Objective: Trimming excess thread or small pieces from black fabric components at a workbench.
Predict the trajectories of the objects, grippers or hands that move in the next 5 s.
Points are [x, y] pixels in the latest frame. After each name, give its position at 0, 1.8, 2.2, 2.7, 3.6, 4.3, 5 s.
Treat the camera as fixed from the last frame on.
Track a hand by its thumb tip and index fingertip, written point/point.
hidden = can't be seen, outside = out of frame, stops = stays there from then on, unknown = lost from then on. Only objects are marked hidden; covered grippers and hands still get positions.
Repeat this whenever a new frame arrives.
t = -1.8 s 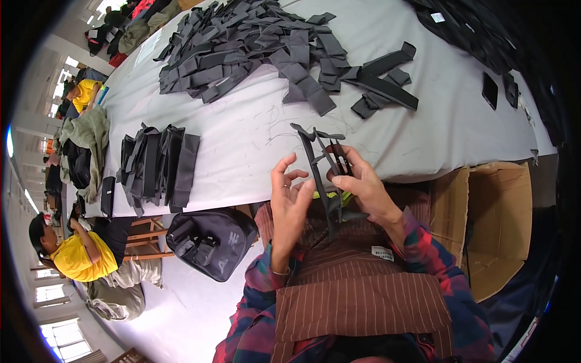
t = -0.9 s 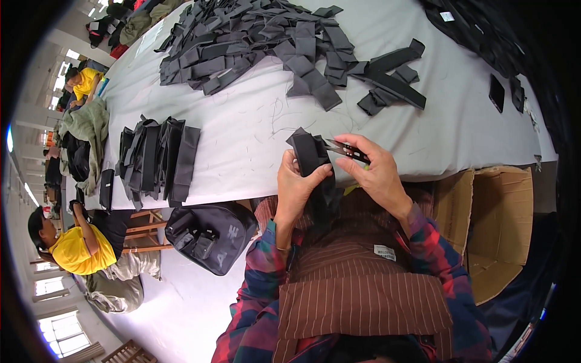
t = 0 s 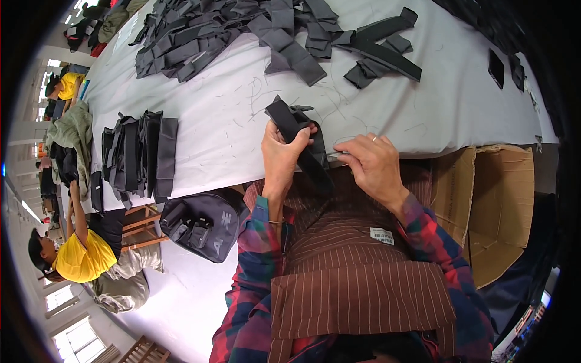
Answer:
black thread snips with green ribbon: [340, 154] [332, 157] [347, 148] [322, 161] [323, 165] [335, 166] [347, 167]
black fabric strap: [300, 145] [301, 142] [300, 146] [295, 148] [303, 149] [302, 149] [288, 158]
left hand: [307, 127]/[298, 116] [307, 131]/[297, 118] [306, 136]/[297, 120] [303, 143]/[296, 125] [309, 147]/[303, 127] [306, 147]/[302, 128] [274, 136]/[273, 126]
right hand: [344, 157]/[343, 150] [341, 158]/[338, 152] [340, 153]/[340, 143] [327, 157]/[321, 153] [327, 165]/[334, 162] [323, 166]/[330, 164] [336, 176]/[338, 159]

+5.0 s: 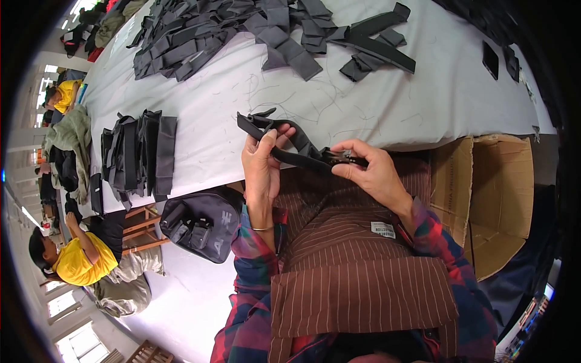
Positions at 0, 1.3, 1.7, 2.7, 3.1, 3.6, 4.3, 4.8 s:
black thread snips with green ribbon: [346, 159] [363, 140] [360, 142] [411, 89] [397, 65] [351, 133] [315, 97] [319, 95]
black fabric strap: [287, 152] [254, 144] [124, 131] hidden hidden hidden hidden hidden
black fabric strap: [379, 50] [379, 50] [379, 50] [379, 50] [375, 63] [320, 122] [296, 130] [294, 129]
left hand: [272, 131]/[271, 121] [256, 145]/[244, 118] [130, 147]/[113, 132] [383, 214]/[391, 199] [364, 179]/[371, 168] [311, 120]/[315, 105] [290, 133]/[298, 115] [288, 134]/[295, 113]
right hand: [335, 168]/[336, 151] [356, 144]/[352, 135] [354, 147]/[350, 137] [401, 89]/[403, 78] [388, 72]/[385, 58] [337, 146]/[329, 127] [316, 101]/[316, 92] [321, 98]/[322, 91]

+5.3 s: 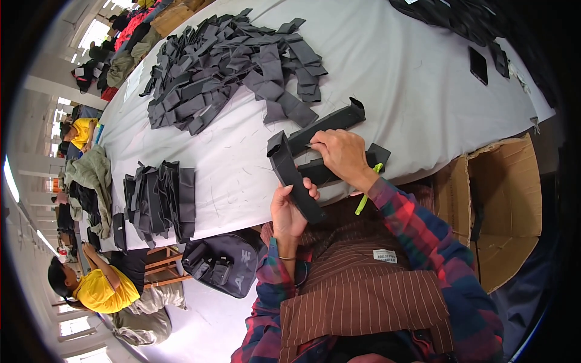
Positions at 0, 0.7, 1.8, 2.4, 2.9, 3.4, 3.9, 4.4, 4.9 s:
black thread snips with green ribbon: [313, 146] [307, 150] [343, 165] [342, 177] [332, 191] [320, 191] [321, 160] [355, 139] [325, 191]
black fabric strap: [295, 180] [295, 181] [283, 180] [281, 189] [290, 189] [291, 191] [300, 195] [268, 175] [252, 172]
left hand: [288, 187]/[295, 166] [290, 186]/[297, 165] [275, 182]/[281, 164] [260, 182]/[284, 171] [264, 179]/[292, 177] [268, 180]/[295, 179] [280, 184]/[307, 185] [239, 190]/[261, 166] [278, 181]/[271, 158]
right hand: [314, 145]/[318, 143] [308, 151]/[308, 147] [344, 171]/[339, 158] [335, 185]/[328, 174] [328, 197]/[324, 188] [320, 194]/[317, 186] [319, 167]/[320, 155] [335, 148]/[336, 147] [313, 196]/[310, 193]

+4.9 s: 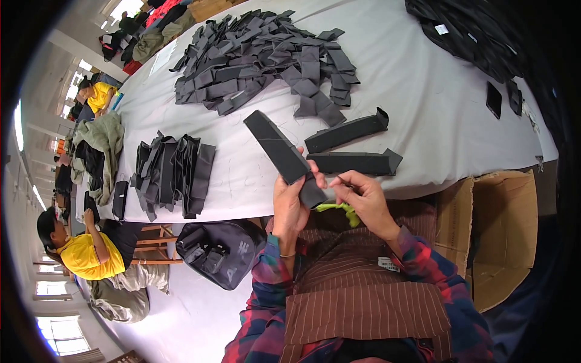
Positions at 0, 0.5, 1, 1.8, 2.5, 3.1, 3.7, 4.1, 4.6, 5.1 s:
black thread snips with green ribbon: [346, 186] [343, 164] [349, 166] [349, 179] [310, 203] [314, 200] [368, 158] [359, 160] [346, 187] [347, 187]
black fabric strap: [282, 154] [303, 160] [310, 161] [310, 164] [306, 155] [292, 154] [327, 183] [323, 189] [318, 194] [317, 192]
left hand: [304, 169]/[299, 148] [311, 181]/[316, 164] [321, 189]/[323, 176] [315, 188]/[319, 178] [320, 187]/[314, 168] [308, 178]/[294, 163] [324, 207]/[323, 191] [320, 205]/[321, 187] [316, 201]/[316, 183] [317, 201]/[318, 182]
right hand: [335, 188]/[331, 185] [339, 168]/[335, 155] [344, 169]/[345, 161] [344, 184]/[339, 175] [314, 207]/[313, 196] [323, 204]/[320, 195] [345, 169]/[344, 163] [343, 162]/[343, 149] [347, 193]/[344, 182] [345, 190]/[344, 181]

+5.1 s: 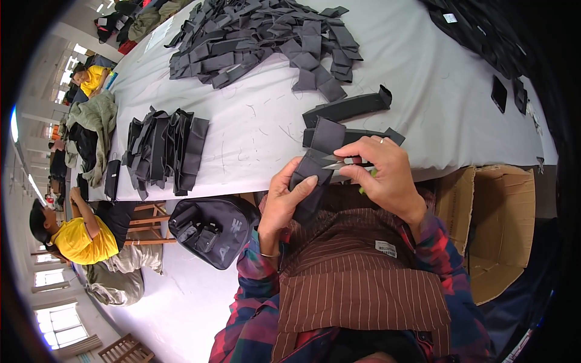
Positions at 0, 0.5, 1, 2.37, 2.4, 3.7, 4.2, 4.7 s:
black thread snips with green ribbon: [346, 163] [333, 161] [343, 150] [343, 155] [341, 156] [345, 201] [343, 165] [354, 166]
black fabric strap: [314, 169] [319, 168] [324, 166] [310, 150] [309, 150] [313, 153] [299, 139] [296, 147]
left hand: [314, 177]/[315, 158] [326, 181]/[325, 162] [330, 183]/[331, 165] [319, 176]/[315, 156] [317, 175]/[313, 155] [306, 170]/[306, 147] [321, 167]/[310, 144] [316, 167]/[309, 148]
right hand: [344, 167]/[343, 157] [334, 165]/[334, 152] [335, 156]/[339, 145] [340, 163]/[340, 140] [338, 166]/[337, 141] [348, 191]/[332, 190] [327, 174]/[328, 157] [342, 177]/[344, 154]

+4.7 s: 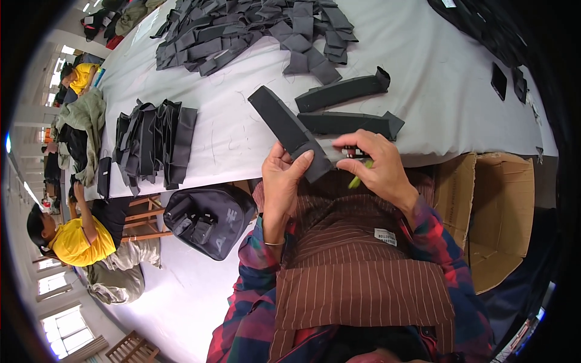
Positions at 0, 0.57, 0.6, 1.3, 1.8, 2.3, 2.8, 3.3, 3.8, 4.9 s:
black thread snips with green ribbon: [351, 152] [343, 164] [343, 166] [349, 124] [340, 130] [335, 147] [340, 132] [341, 157] [349, 161] [309, 187]
black fabric strap: [290, 132] [288, 136] [289, 136] [323, 186] [314, 200] [316, 201] [324, 197] [308, 200] [307, 201] [313, 206]
left hand: [311, 153]/[303, 134] [309, 152]/[301, 134] [308, 151]/[301, 134] [312, 155]/[306, 124] [301, 152]/[314, 147] [299, 153]/[311, 147] [299, 154]/[314, 148] [289, 154]/[290, 166] [286, 152]/[286, 167] [291, 154]/[292, 168]
right hand: [339, 164]/[340, 140] [335, 172]/[336, 162] [333, 172]/[334, 163] [328, 126]/[331, 130] [328, 136]/[329, 122] [341, 149]/[336, 139] [329, 137]/[333, 131] [328, 166]/[329, 145] [340, 165]/[341, 147] [310, 193]/[310, 182]

